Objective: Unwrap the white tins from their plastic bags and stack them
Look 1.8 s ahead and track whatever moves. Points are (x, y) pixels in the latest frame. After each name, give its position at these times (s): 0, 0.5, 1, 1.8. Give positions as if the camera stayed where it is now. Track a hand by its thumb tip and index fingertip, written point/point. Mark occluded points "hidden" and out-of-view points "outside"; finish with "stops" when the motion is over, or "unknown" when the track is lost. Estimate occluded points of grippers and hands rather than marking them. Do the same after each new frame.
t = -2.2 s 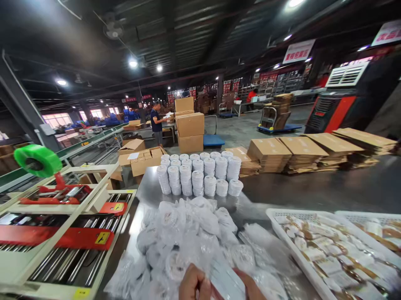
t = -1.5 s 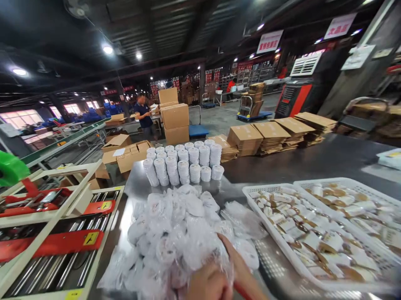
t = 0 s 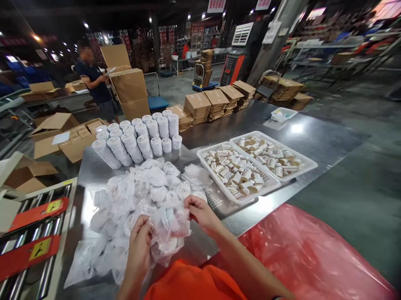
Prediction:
small stack of white tins: (168, 220) (162, 230) (162, 230) (162, 239)
clear plastic bag: (169, 235) (164, 242) (163, 240) (161, 249)
left hand: (154, 221)/(149, 229) (152, 223)/(151, 233) (149, 223)/(147, 232) (161, 223)/(162, 231)
right hand: (186, 209)/(186, 208) (179, 227)/(177, 220) (172, 214)/(180, 219) (158, 235)/(166, 234)

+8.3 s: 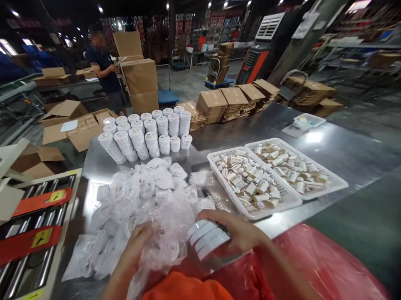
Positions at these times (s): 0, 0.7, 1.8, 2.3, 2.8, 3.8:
small stack of white tins: (207, 238) hidden (180, 238) (178, 242) (181, 241) (189, 227)
clear plastic bag: (167, 233) (163, 222) (160, 248) (157, 237) (160, 221) (169, 221)
left hand: (156, 223)/(159, 230) (147, 223)/(148, 231) (156, 239)/(156, 251) (154, 245)/(159, 244) (165, 246)/(172, 240) (175, 242)/(176, 249)

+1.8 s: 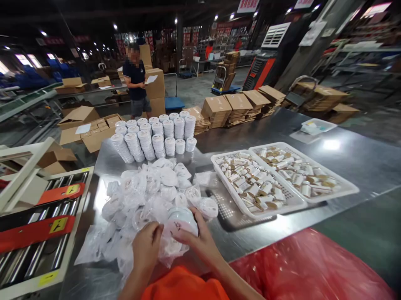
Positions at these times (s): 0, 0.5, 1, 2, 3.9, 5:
small stack of white tins: (182, 224) (181, 228) (183, 227) (191, 215) (186, 220) (197, 227)
clear plastic bag: (164, 233) (162, 225) (165, 209) (173, 211) (176, 238) (196, 236)
left hand: (161, 224)/(161, 236) (159, 230)/(163, 230) (168, 229)/(175, 225) (178, 229)/(178, 236) (170, 215)/(175, 221) unknown
right hand: (179, 232)/(183, 211) (177, 236)/(183, 215) (181, 234)/(179, 210) (193, 213)/(201, 199) (195, 209)/(187, 203) (202, 219)/(202, 224)

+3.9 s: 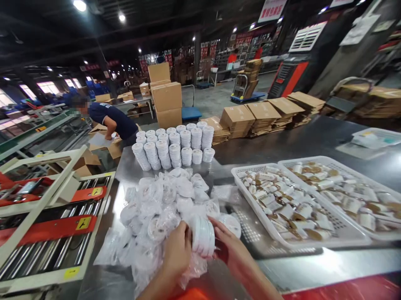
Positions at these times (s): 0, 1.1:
small stack of white tins: (202, 236) (215, 246)
clear plastic bag: (191, 254) (214, 255)
right hand: (212, 224)/(204, 217) (220, 237)/(220, 243)

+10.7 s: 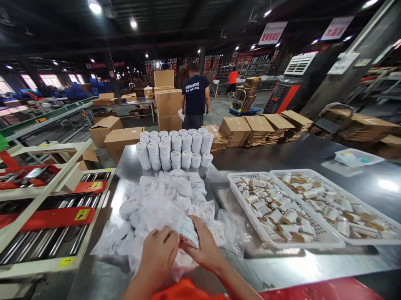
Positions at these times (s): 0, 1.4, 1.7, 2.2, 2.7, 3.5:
clear plastic bag: (167, 220) (177, 213) (180, 242) (183, 242) (186, 250) (186, 246)
left hand: (175, 238)/(178, 244) (185, 243)/(189, 248) (181, 236)/(177, 243) (176, 235)/(173, 242) (183, 237)/(178, 247) (185, 231)/(180, 240)
right hand: (183, 241)/(182, 218) (192, 219)/(198, 213) (193, 216)/(190, 216) (200, 220)/(197, 218) (198, 232)/(200, 231) (196, 232)/(196, 228)

